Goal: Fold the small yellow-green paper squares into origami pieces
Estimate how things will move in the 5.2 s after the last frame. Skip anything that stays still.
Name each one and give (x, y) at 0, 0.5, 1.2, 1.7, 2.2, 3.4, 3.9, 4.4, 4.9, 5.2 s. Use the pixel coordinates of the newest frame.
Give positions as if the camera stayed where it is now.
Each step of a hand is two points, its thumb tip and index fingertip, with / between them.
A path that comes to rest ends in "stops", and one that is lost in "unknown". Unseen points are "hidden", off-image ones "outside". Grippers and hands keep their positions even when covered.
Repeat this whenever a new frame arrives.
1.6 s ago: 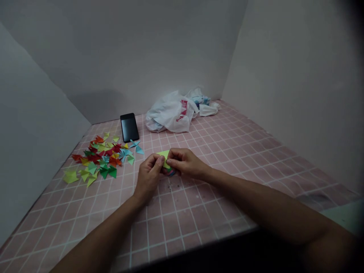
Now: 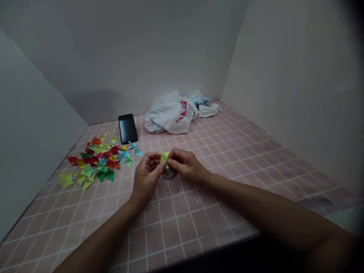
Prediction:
left hand: (167, 162)/(162, 159) (167, 162)/(160, 159) (170, 164)/(167, 165) (171, 166)/(169, 170) (167, 162)/(165, 167) (164, 161)/(158, 158) (165, 162)/(159, 159) (165, 163)/(161, 160) (168, 165)/(166, 166) (164, 162)/(165, 164)
right hand: (166, 162)/(169, 165) (167, 163)/(167, 157) (165, 163)/(169, 161) (166, 159)/(172, 164) (164, 161)/(169, 165) (167, 160)/(167, 162) (167, 163)/(168, 164) (167, 163)/(168, 164) (168, 164)/(171, 167) (164, 163)/(166, 161)

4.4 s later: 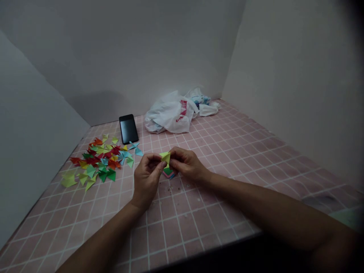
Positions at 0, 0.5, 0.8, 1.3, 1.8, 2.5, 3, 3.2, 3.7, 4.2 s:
left hand: (166, 162)/(161, 159) (169, 165)/(167, 165) (164, 161)/(166, 163) (165, 160)/(164, 167) (160, 157)/(164, 158) (166, 162)/(165, 158) (165, 161)/(162, 160) (165, 162)/(162, 160) (166, 161)/(161, 157) (167, 161)/(165, 165)
right hand: (167, 162)/(168, 163) (169, 164)/(172, 166) (164, 162)/(167, 160) (164, 168)/(171, 170) (166, 160)/(168, 162) (166, 160)/(168, 159) (167, 158)/(168, 157) (164, 163)/(168, 158) (165, 161)/(168, 162) (164, 164)/(169, 167)

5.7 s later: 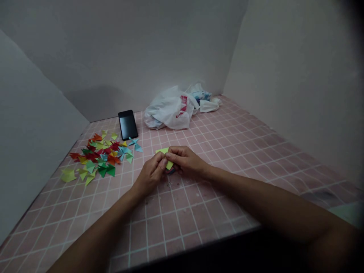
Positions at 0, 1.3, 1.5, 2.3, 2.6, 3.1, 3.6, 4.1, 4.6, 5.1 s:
left hand: (169, 159)/(170, 166) (166, 157)/(159, 154) (165, 157)/(160, 155) (165, 159)/(161, 157) (164, 158)/(162, 158) (161, 156)/(163, 156) (161, 155)/(160, 155) (164, 157)/(159, 154) stops
right hand: (164, 155)/(171, 163) (166, 150)/(167, 158) (165, 150)/(168, 159) (167, 156)/(166, 158) (165, 156)/(166, 158) (167, 154)/(167, 158) (166, 157)/(166, 159) (164, 157)/(166, 157) (165, 156)/(167, 156) (166, 157)/(163, 159)

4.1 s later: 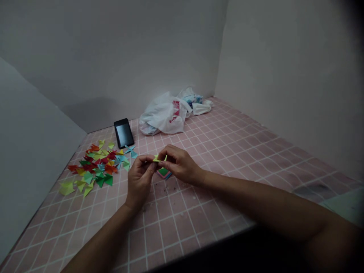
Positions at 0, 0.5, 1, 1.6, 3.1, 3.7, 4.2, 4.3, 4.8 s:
left hand: (158, 163)/(153, 160) (158, 163)/(154, 162) (158, 163)/(153, 160) (160, 165)/(157, 164) (155, 164)/(160, 168) (156, 163)/(158, 165) stops
right hand: (158, 163)/(160, 163) (158, 162)/(160, 162) (160, 163)/(157, 165) (157, 164)/(154, 162) (159, 165)/(163, 165) (167, 161)/(167, 162) (160, 157)/(167, 163) (159, 156)/(167, 164) (159, 159)/(164, 160)

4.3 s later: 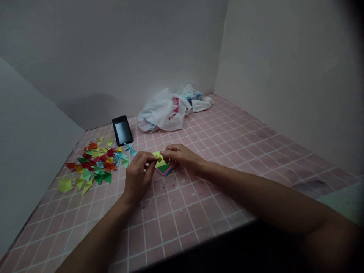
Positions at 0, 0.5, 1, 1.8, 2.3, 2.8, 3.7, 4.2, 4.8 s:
left hand: (155, 160)/(157, 162) (156, 161)/(156, 162) (156, 161)/(157, 163) (153, 159)/(153, 160) (152, 157)/(148, 157) (153, 156)/(147, 157) (151, 156)/(148, 156) (158, 159)/(156, 157) (156, 158)/(155, 156)
right hand: (158, 152)/(166, 161) (158, 156)/(163, 157) (158, 155)/(162, 157) (166, 150)/(168, 155) (163, 152)/(160, 151) (161, 156)/(159, 159) (159, 155)/(162, 155) (160, 156)/(164, 160) (157, 157)/(161, 158)

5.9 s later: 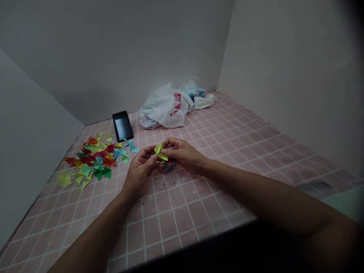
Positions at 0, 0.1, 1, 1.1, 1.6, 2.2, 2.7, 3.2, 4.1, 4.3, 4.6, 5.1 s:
yellow-green origami paper: (160, 152) (159, 152) (160, 151) (160, 152) (160, 154) (161, 156) (161, 160) (160, 156) stops
left hand: (159, 156)/(158, 148) (160, 156)/(158, 148) (160, 156)/(158, 148) (162, 157)/(158, 149) (164, 158)/(158, 151) (163, 160)/(158, 151) (165, 162)/(158, 154) (161, 156)/(158, 159) (160, 157)/(157, 158) (159, 157)/(156, 158) (161, 158)/(158, 159) (162, 158)/(158, 160)
right hand: (160, 152)/(161, 150) (159, 154)/(160, 152) (163, 154)/(164, 153) (163, 155)/(164, 154) (163, 154)/(164, 155) (162, 155)/(155, 150) (164, 154)/(161, 157) (162, 152)/(160, 149) (163, 154)/(164, 159) stops

